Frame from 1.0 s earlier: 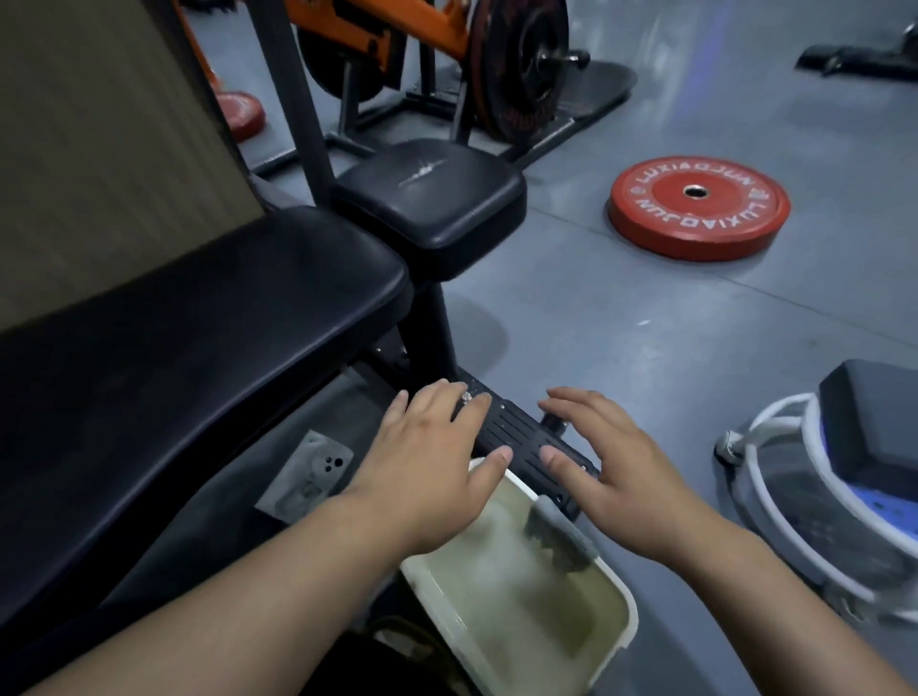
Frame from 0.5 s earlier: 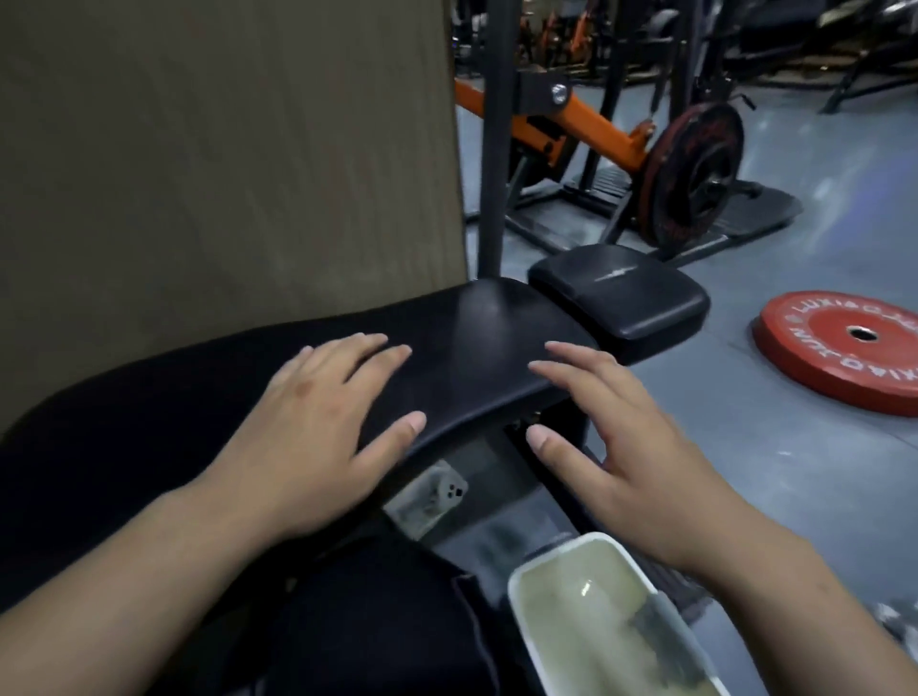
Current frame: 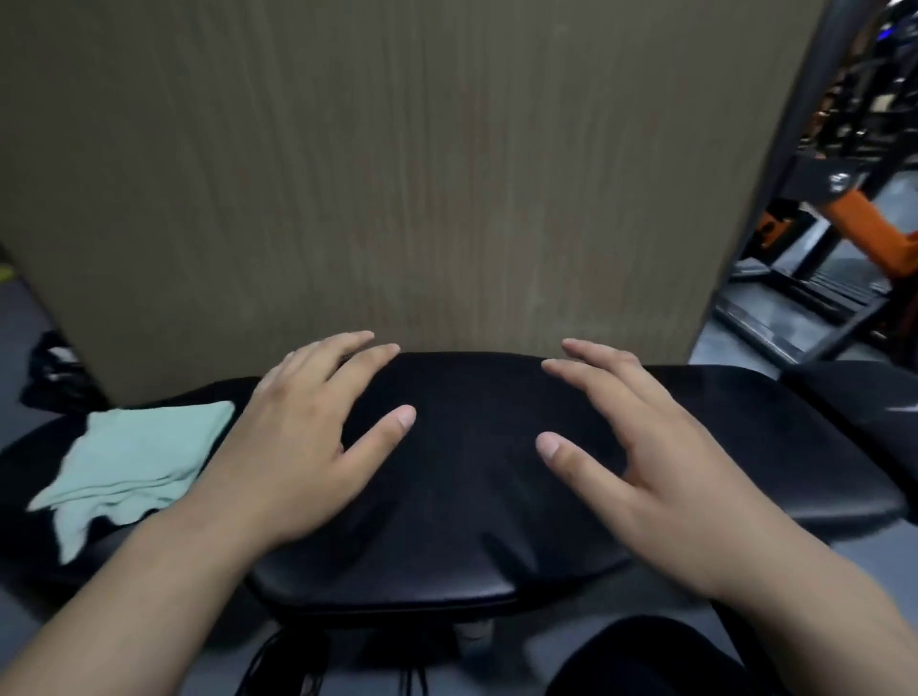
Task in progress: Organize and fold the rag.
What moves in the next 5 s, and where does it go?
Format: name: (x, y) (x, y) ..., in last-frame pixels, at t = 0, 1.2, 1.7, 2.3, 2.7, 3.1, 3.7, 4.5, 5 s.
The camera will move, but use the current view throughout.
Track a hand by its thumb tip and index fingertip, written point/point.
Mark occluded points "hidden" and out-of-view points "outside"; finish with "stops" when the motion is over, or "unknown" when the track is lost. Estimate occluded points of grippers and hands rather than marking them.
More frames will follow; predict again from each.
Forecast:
light green rag: (132, 462) (132, 462) (132, 462) (126, 459) (137, 462) (156, 414) (289, 406) (525, 397) (691, 493)
left hand: (407, 405)/(397, 350) (141, 400)/(149, 371) (128, 413)/(145, 387) (119, 422)/(94, 420) (126, 413)/(132, 419) (139, 408)/(147, 375) (247, 421)/(276, 344) (476, 423)/(464, 299) (634, 520)/(609, 374)
right hand: (551, 444)/(542, 359) (189, 413)/(206, 352) (161, 423)/(184, 356) (181, 428)/(170, 423) (201, 424)/(174, 427) (198, 398)/(182, 380) (350, 399)/(318, 321) (627, 430)/(597, 282) (773, 535)/(753, 380)

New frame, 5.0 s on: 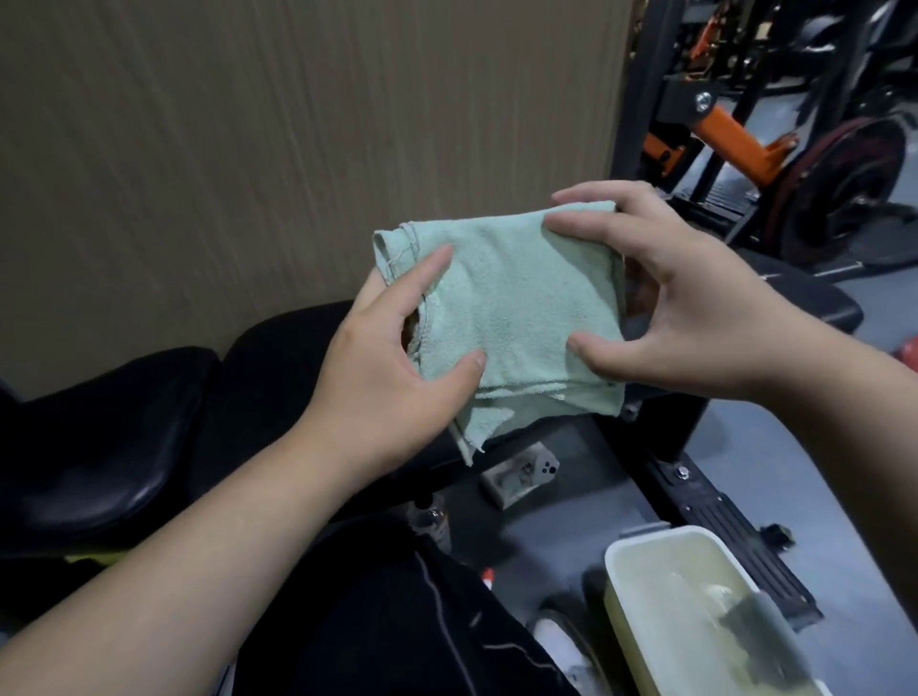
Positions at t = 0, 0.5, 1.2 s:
light green rag: (509, 316) (661, 450) (641, 632)
left hand: (482, 353)/(448, 244) (663, 487)/(620, 397) (643, 647)/(599, 585)
right hand: (575, 338)/(548, 226) (735, 468)/(702, 382) (695, 638)/(669, 599)

